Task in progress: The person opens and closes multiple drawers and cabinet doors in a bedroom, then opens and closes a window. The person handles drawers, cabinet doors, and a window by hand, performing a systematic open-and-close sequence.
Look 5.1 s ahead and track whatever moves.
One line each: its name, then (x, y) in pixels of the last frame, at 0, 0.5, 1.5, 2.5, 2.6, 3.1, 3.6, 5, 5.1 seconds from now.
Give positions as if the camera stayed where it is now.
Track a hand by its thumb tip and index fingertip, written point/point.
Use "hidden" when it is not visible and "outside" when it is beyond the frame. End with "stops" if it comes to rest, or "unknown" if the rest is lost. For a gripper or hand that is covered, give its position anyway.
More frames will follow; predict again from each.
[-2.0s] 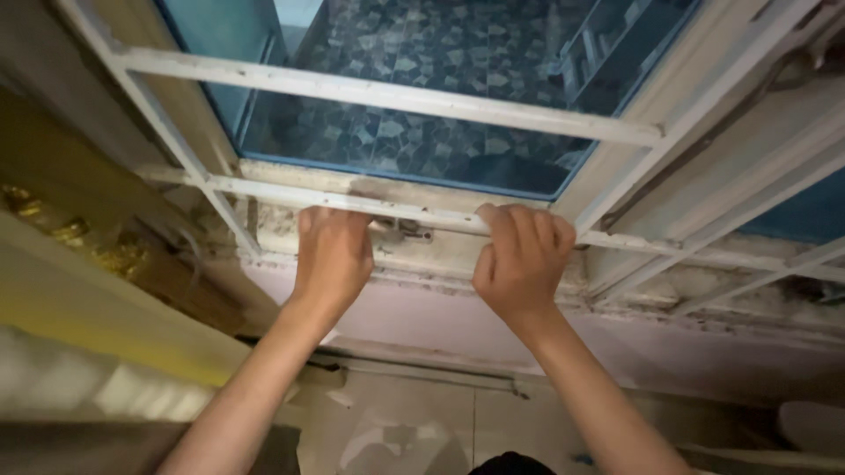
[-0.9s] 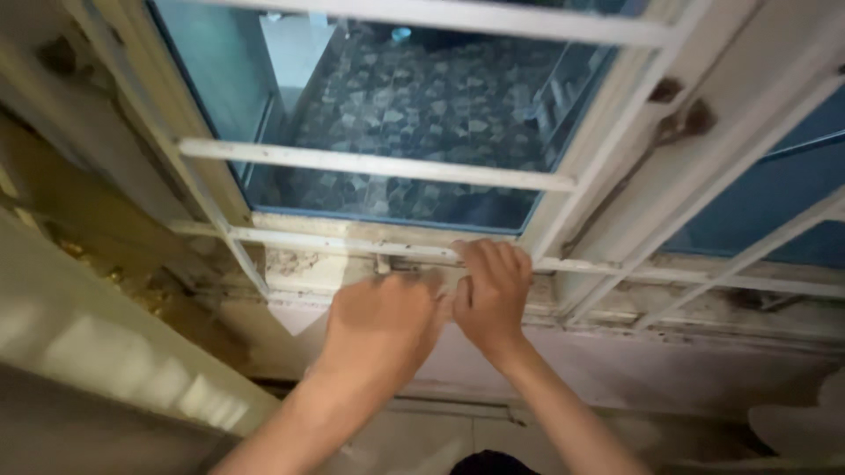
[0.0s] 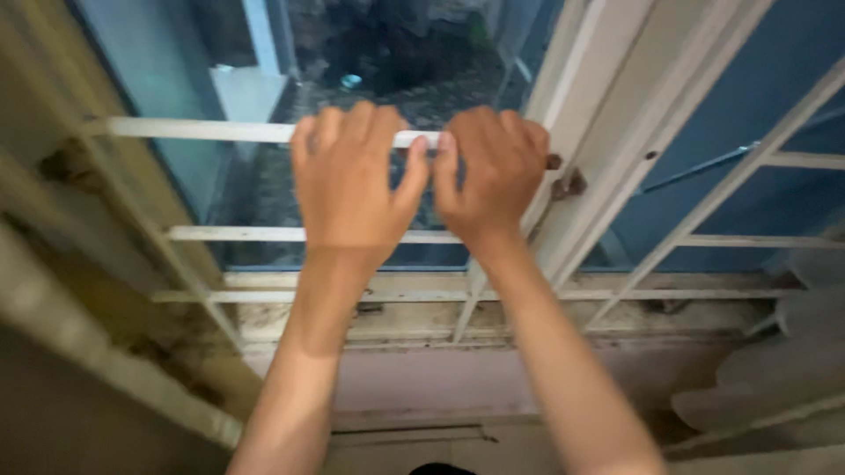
left hand: (424, 137)/(399, 135) (397, 274)/(382, 262) (378, 404)/(372, 355) outside/(447, 441) outside/(448, 469) outside outside outside outside
right hand: (440, 134)/(445, 137) (421, 272)/(424, 259) (426, 414)/(421, 364) outside/(513, 448) outside/(514, 470) outside outside outside outside

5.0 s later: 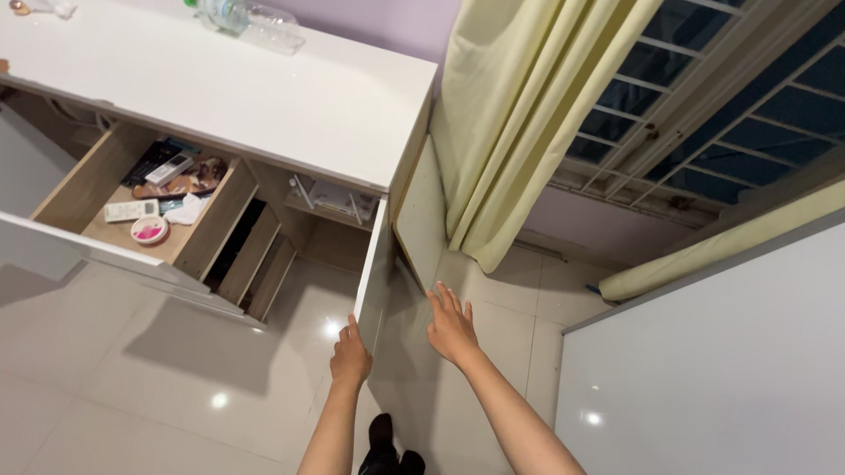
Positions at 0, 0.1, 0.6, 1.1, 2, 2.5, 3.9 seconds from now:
white cabinet door: (374, 281) (371, 281) (367, 278) (350, 267) (334, 245) (325, 230) (312, 183)
left hand: (360, 353)/(348, 317) (353, 357)/(346, 320) (334, 350)/(332, 336) (303, 325)/(305, 328) (274, 295)/(269, 291) (254, 251)/(244, 250) (256, 192)/(264, 158)
right hand: (437, 326)/(432, 291) (436, 329)/(426, 295) (395, 339)/(385, 307) (348, 325)/(334, 286) (333, 278)/(329, 240) (345, 250)/(336, 210) (330, 211)/(345, 180)

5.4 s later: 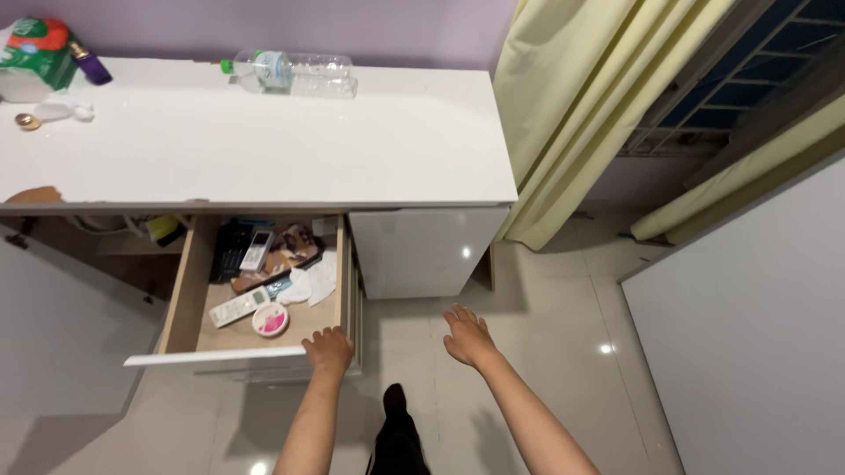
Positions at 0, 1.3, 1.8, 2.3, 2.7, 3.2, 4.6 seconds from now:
white-fronted wooden drawer with remotes and pink jar: (264, 297) (262, 313) (262, 314) (264, 311) (264, 311) (267, 309) (266, 279)
left hand: (346, 339)/(336, 335) (190, 409)/(210, 363) (198, 398)/(210, 375) (215, 388)/(211, 373) (203, 392)/(211, 373) (202, 381)/(208, 368) (246, 346)/(257, 299)
right hand: (449, 339)/(446, 311) (312, 396)/(312, 359) (318, 403)/(311, 361) (323, 389)/(319, 365) (319, 379)/(319, 363) (330, 374)/(324, 360) (321, 319)/(321, 285)

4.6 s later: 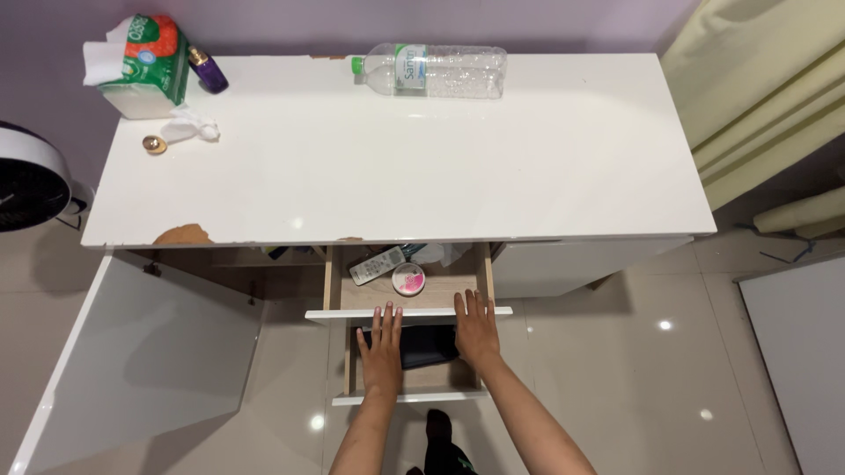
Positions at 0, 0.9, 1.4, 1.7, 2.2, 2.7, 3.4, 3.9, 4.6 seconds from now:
white-fronted wooden drawer with remotes and pink jar: (408, 288) (416, 252) (419, 250) (421, 251) (430, 258) stops
white-fronted wooden drawer with black player: (416, 363) (416, 363) (416, 363) (416, 363) (416, 363) (416, 363) (424, 333) (425, 328) (430, 306)
left hand: (388, 355)/(397, 308) (405, 306)/(401, 248) (413, 307)/(401, 251) (410, 296)/(403, 252) (377, 366)/(368, 324) (351, 422)/(348, 384) (376, 389)/(359, 367) (361, 358)/(355, 323) (367, 342)/(361, 304)
right hand: (460, 329)/(460, 292) (461, 301)/(459, 249) (459, 293)/(455, 247) (461, 285)/(455, 246) (474, 332)/(482, 292) (461, 401)/(463, 366) (464, 388)/(473, 361) (481, 346)/(492, 311) (494, 331)/(499, 299)

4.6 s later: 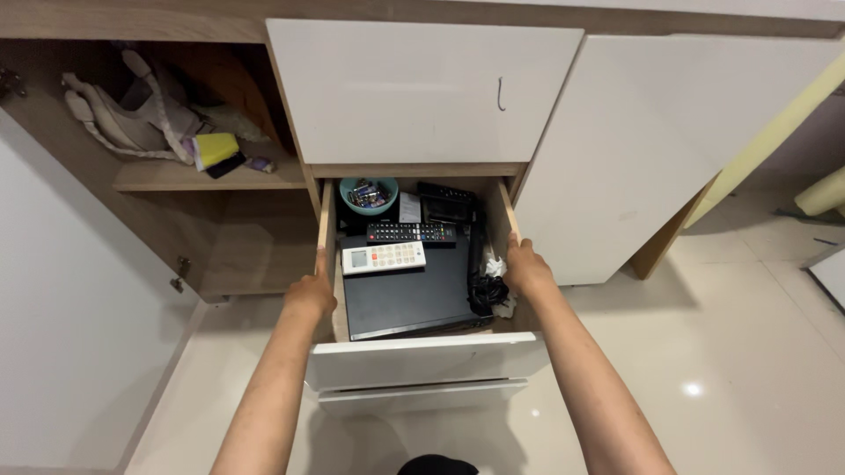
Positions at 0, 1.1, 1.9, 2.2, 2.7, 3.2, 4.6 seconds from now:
white-fronted wooden drawer with black player: (420, 284) (426, 284) (428, 273) (431, 267) (431, 261) (435, 246) (430, 214)
left hand: (325, 303)/(318, 246) (322, 274)/(320, 222) (393, 238)/(390, 241) (396, 275)/(404, 261) (385, 268)/(405, 249) (390, 252)/(409, 224) (396, 219)/(409, 178)
right hand: (515, 278)/(516, 232) (439, 275)/(442, 282) (451, 252)/(455, 258) (458, 231)/(456, 234) (451, 272)/(454, 238) (451, 267)/(460, 213) (455, 239)/(455, 176)

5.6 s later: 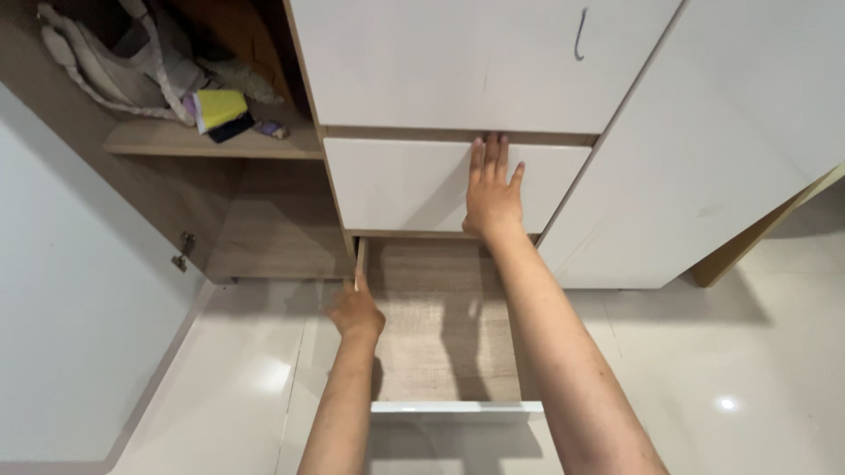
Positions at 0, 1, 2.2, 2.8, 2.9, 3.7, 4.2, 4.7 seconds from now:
empty white-fronted wooden drawer: (442, 336) (444, 333) (444, 320) (453, 325) (455, 320) (466, 294) (468, 273) (467, 261)
left hand: (370, 315)/(355, 267) (356, 367)/(356, 315) (398, 352)/(391, 333) (430, 381)/(426, 366) (431, 368)/(427, 357) (425, 317)/(431, 291) (430, 328)/(433, 265) (424, 308)/(432, 249)
right hand: (476, 214)/(483, 139) (486, 325)/(512, 284) (533, 331)/(540, 301) (517, 333)/(534, 309) (514, 333)/(522, 321) (482, 317)/(473, 290) (477, 319)/(473, 262) (473, 303)/(472, 248)

